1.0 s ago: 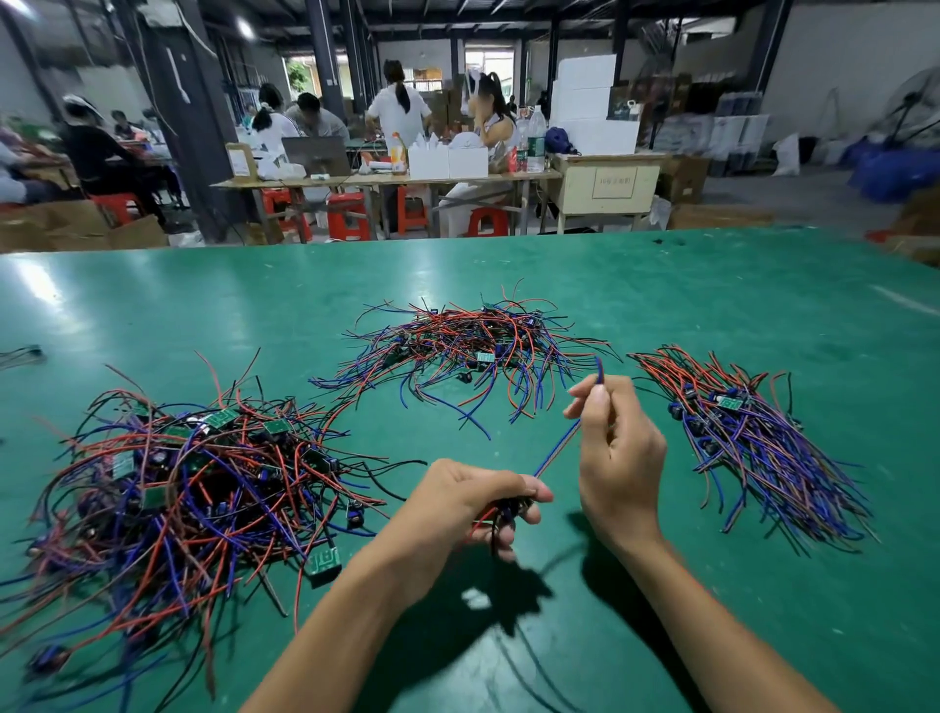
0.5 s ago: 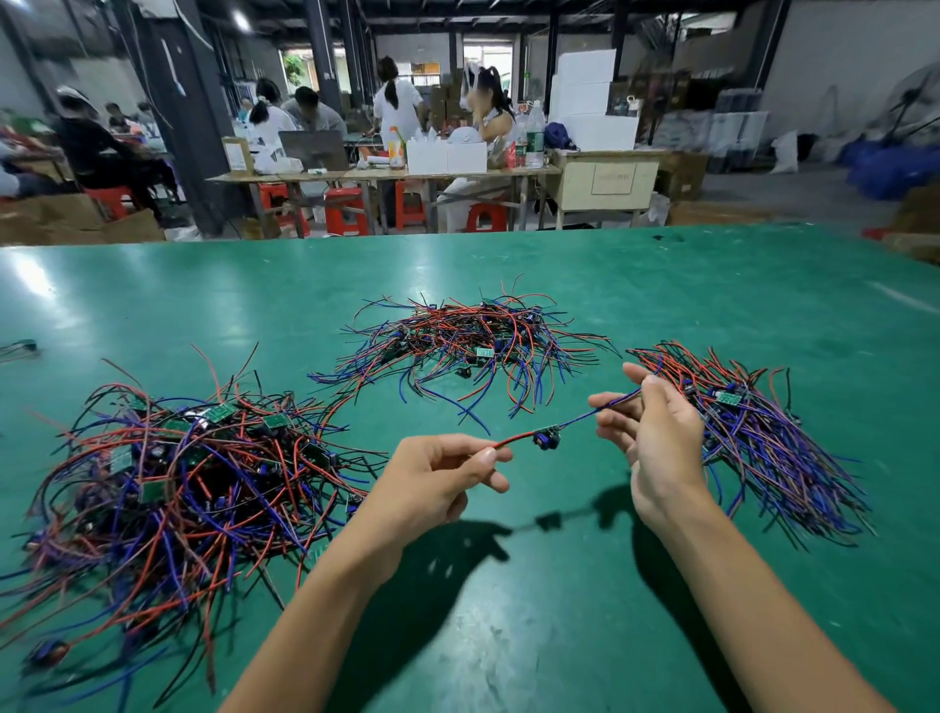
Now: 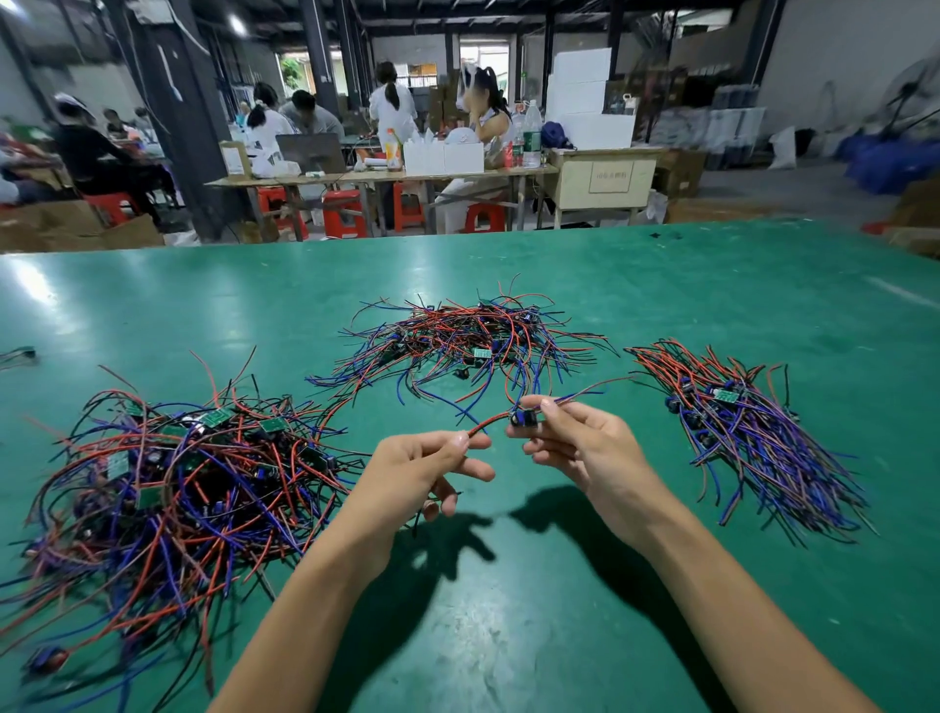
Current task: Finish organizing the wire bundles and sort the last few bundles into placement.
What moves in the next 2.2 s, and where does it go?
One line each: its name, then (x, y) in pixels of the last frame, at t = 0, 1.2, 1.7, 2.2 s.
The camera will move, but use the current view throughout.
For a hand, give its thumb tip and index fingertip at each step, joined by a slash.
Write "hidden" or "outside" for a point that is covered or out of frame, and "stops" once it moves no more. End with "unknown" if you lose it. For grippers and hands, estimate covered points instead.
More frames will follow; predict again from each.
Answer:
small circuit module with red and blue wires: (524, 418) (540, 414) (628, 313) (729, 401)
left hand: (467, 434)/(487, 445) (453, 428)/(446, 415) (421, 408)/(421, 388) (419, 415)/(429, 402)
right hand: (541, 402)/(518, 405) (571, 385)/(565, 389) (667, 314)/(670, 317) (738, 392)/(722, 384)

